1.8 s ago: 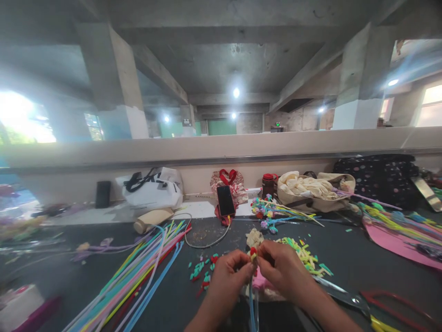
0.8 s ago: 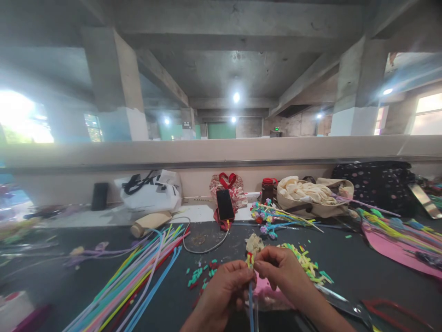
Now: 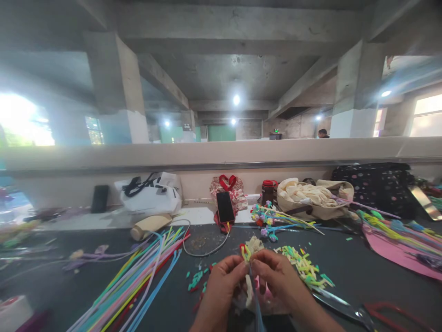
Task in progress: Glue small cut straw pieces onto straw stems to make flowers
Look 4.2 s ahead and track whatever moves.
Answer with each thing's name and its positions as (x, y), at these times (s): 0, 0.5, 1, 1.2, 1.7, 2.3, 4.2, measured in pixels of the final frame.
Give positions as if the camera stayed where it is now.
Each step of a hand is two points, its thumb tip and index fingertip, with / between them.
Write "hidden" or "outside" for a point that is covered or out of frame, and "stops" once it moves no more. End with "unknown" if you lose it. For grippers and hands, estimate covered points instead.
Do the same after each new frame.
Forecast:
blue straw stem with red and yellow flower: (250, 272) (253, 281) (257, 287) (260, 296) hidden hidden (265, 292)
left hand: (251, 262)/(249, 272) (261, 284)/(255, 291) (262, 290)/(255, 299) (261, 300)/(258, 306) (260, 314)/(262, 318) (258, 297)/(260, 315) (264, 293)/(260, 304)
right hand: (253, 264)/(250, 271) (260, 269)/(254, 268) (264, 278)/(258, 282) (270, 285)/(263, 293) (274, 294)/(273, 299) (272, 291)/(267, 298) (270, 280)/(267, 293)

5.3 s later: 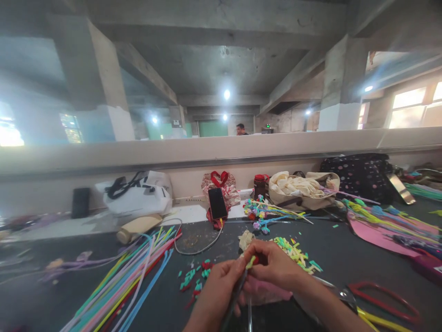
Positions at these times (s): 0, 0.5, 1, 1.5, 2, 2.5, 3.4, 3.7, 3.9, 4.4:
blue straw stem with red and yellow flower: (244, 274) (242, 269) (233, 266) (244, 261) (240, 264) (244, 262) (241, 265) stops
left hand: (247, 258)/(251, 281) (246, 263)/(243, 274) unknown
right hand: (255, 274)/(245, 269) (254, 275)/(240, 249) (238, 265)/(242, 273) (239, 260)/(244, 273) (238, 271)/(244, 283) (240, 263)/(244, 274) (237, 269)/(242, 281) stops

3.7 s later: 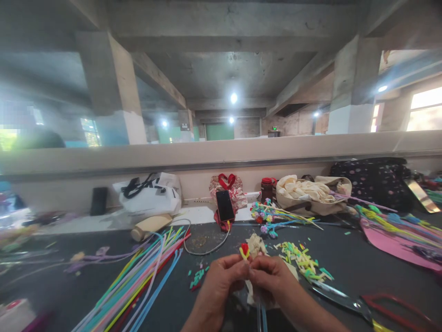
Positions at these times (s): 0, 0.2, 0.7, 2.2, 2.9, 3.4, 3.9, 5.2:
blue straw stem with red and yellow flower: (250, 267) (250, 266) (250, 267) (252, 264) (243, 265) (235, 270) (237, 280) (242, 286)
left hand: (252, 261)/(253, 268) (250, 259)/(253, 266) (249, 260)/(254, 263) (250, 258)/(247, 259) (241, 255)/(243, 259) (240, 256)/(242, 258) (247, 259)/(248, 263) (251, 271)/(250, 273)
right hand: (247, 272)/(253, 284) (246, 270)/(252, 285) (246, 270)/(251, 285) (251, 264)/(250, 276) (248, 278)/(252, 295) (257, 253)/(255, 271) (265, 244)/(267, 260) unknown

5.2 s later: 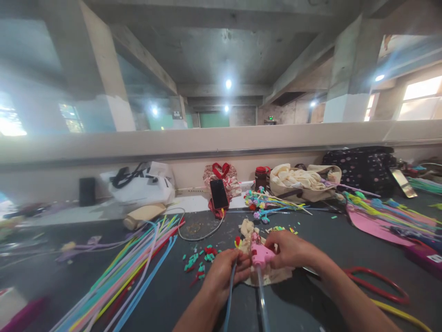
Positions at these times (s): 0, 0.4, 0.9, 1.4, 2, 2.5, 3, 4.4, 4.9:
blue straw stem with red and yellow flower: (234, 267) (236, 268) (236, 266) (227, 252) (227, 251) (229, 251) (228, 252) (227, 251) (224, 249)
pink hot glue gun: hidden (277, 223) (294, 203) (281, 213) (265, 230) (260, 231) stops
left hand: (243, 253)/(242, 256) (246, 254)/(243, 258) (246, 252)/(245, 257) (231, 235)/(233, 238) (227, 236)/(229, 238) (228, 239)/(231, 239) (229, 237)/(228, 246) (228, 237)/(228, 243) unknown

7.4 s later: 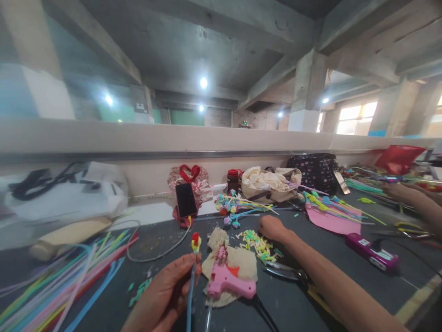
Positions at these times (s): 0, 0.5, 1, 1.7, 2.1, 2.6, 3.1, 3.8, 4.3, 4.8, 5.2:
blue straw stem with red and yellow flower: (193, 267) (194, 268) (190, 268) (193, 267) (206, 256) (201, 261) (202, 260) (199, 266) (196, 272) (195, 272) (192, 271)
left hand: (197, 264)/(197, 260) (199, 260)/(198, 261) (193, 256)/(190, 270) (195, 254)/(199, 258) (190, 250)/(193, 262) (192, 253)/(187, 270) (197, 258)/(196, 266) (198, 259)/(194, 259) (198, 256)/(197, 262) (198, 259)/(191, 261) (196, 260)/(193, 263)
right hand: (258, 228)/(257, 224) (261, 228)/(260, 230) (219, 241)/(219, 238) (193, 270)/(197, 274) (205, 250)/(210, 257) (200, 259)/(202, 267) (202, 259)/(203, 267) (200, 272)/(194, 279) (203, 256)/(203, 261) (199, 262)/(203, 266) (201, 257)/(205, 266)

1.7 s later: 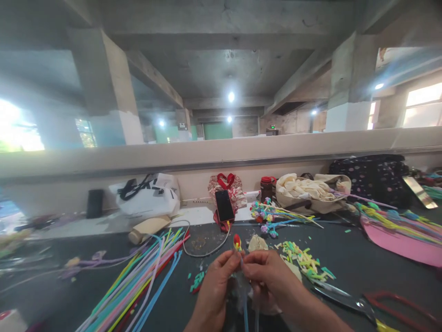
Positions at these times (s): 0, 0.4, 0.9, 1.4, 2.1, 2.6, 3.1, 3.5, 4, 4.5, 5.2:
blue straw stem with red and yellow flower: (241, 266) (253, 258) (249, 261) (249, 261) (245, 266) (244, 271) (243, 271) (240, 269) (246, 258) (251, 263) (251, 263)
left hand: (242, 254)/(244, 259) (237, 250)/(240, 261) (240, 253)/(236, 267) (244, 258)/(243, 265) (244, 259)/(240, 259) (245, 257)/(243, 262) (244, 259)/(238, 261) (242, 260)/(239, 262) (238, 270)/(243, 271) (241, 273)/(246, 275) (243, 271)/(248, 278)
right hand: (241, 268)/(245, 273) (252, 251)/(256, 259) (248, 260)/(249, 267) (249, 260)/(250, 267) (246, 272)/(242, 278) (248, 257)/(248, 262) (245, 262)/(249, 267) (247, 258)/(250, 268) (258, 250)/(262, 257) (256, 260)/(258, 265) (256, 260)/(259, 267)

